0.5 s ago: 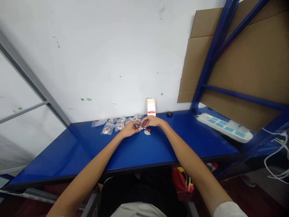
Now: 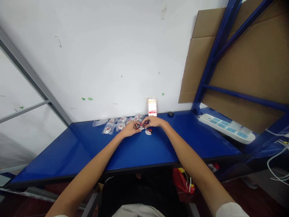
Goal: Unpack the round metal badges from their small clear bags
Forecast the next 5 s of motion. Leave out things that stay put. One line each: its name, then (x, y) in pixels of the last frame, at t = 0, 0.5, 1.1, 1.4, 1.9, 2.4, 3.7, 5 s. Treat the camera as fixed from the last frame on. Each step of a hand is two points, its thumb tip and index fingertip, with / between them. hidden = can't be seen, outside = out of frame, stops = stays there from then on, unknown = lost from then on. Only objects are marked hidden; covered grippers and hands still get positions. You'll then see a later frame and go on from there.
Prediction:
left hand: (142, 132)/(141, 126) (141, 130)/(141, 125) (139, 130)/(141, 125) (137, 129)/(140, 125) (138, 127)/(139, 125) (141, 129)/(141, 127) stops
right hand: (146, 129)/(142, 126) (148, 129)/(143, 125) (146, 129)/(144, 126) (146, 128)/(143, 126) (146, 127)/(143, 127) (148, 127)/(146, 126) (148, 127)/(146, 126) (148, 124)/(148, 124)

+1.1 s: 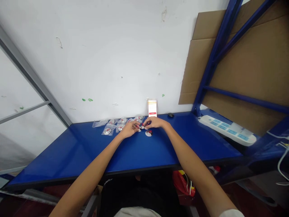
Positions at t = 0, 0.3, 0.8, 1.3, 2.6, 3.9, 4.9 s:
left hand: (139, 130)/(141, 126) (137, 129)/(140, 125) (137, 127)/(139, 125) (141, 129)/(141, 127) (141, 126)/(141, 128) (141, 127)/(143, 126) (142, 129)/(144, 130)

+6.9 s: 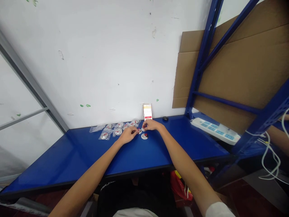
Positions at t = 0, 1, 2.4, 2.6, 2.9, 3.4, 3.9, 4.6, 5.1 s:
left hand: (137, 132)/(139, 134) (132, 134)/(133, 133) (131, 129)/(131, 131) (130, 131)/(131, 132) (130, 133)/(132, 133) (133, 130)/(133, 130) (139, 133)/(141, 132) (139, 133)/(142, 131) (137, 130)/(139, 129)

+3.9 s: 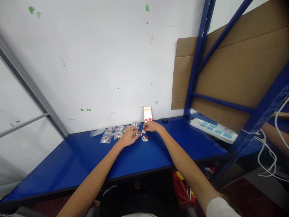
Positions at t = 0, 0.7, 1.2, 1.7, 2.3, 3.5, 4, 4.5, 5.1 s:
left hand: (140, 135)/(142, 134) (140, 136)/(143, 133) (138, 132)/(140, 131) (134, 131)/(134, 134) (132, 130)/(134, 128) (102, 130)/(100, 131) (99, 133)/(98, 130) (96, 132)/(95, 129) (120, 130)/(121, 130)
right hand: (147, 131)/(144, 131) (147, 130)/(145, 130) (145, 131)/(145, 131) (144, 132)/(144, 131) (143, 143)/(144, 139) (142, 138)/(143, 137) (143, 138)/(143, 137) (143, 137)/(143, 137) (145, 134)/(143, 134)

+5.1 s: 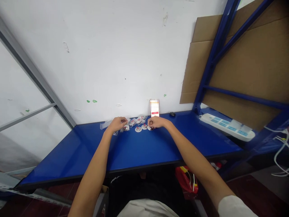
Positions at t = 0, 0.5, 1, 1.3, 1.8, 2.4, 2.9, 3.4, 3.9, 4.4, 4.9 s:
round metal badge: (126, 128) (126, 128) (126, 126) (125, 126) (133, 119) (134, 119) (133, 116) (133, 116) (133, 116) stops
small clear plastic bag: (126, 128) (126, 128) (126, 126) (125, 126) (136, 121) (137, 119) (136, 117) stops
left hand: (127, 122)/(128, 122) (125, 128)/(127, 126) (125, 133)/(126, 126) (126, 128)/(125, 125) (133, 117)/(135, 118) (137, 116)/(137, 116) (135, 115)/(134, 114) (136, 116)/(133, 115) (135, 116)/(133, 115) stops
right hand: (152, 127)/(150, 128) (155, 125)/(152, 125) (153, 122)/(152, 123) (152, 120)/(152, 121) (142, 120)/(141, 119) (138, 123)/(140, 116) (140, 122)/(140, 115) (139, 119)/(140, 116) (139, 120)/(142, 117) (140, 119)/(146, 116) (140, 117)/(146, 116)

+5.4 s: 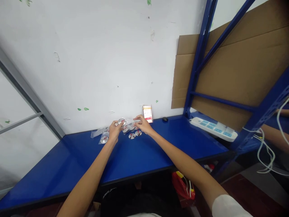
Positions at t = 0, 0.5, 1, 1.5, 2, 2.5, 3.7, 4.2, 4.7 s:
round metal badge: (122, 124) (123, 123) (126, 124) (128, 124) (132, 123) stops
right hand: (134, 124)/(135, 120) (132, 126)/(130, 126) (131, 125)/(130, 126) (130, 125)/(131, 125) (134, 124)/(135, 125) (137, 123)/(139, 123) (135, 123)/(138, 124) (133, 125)/(136, 122) (134, 123)/(133, 123)

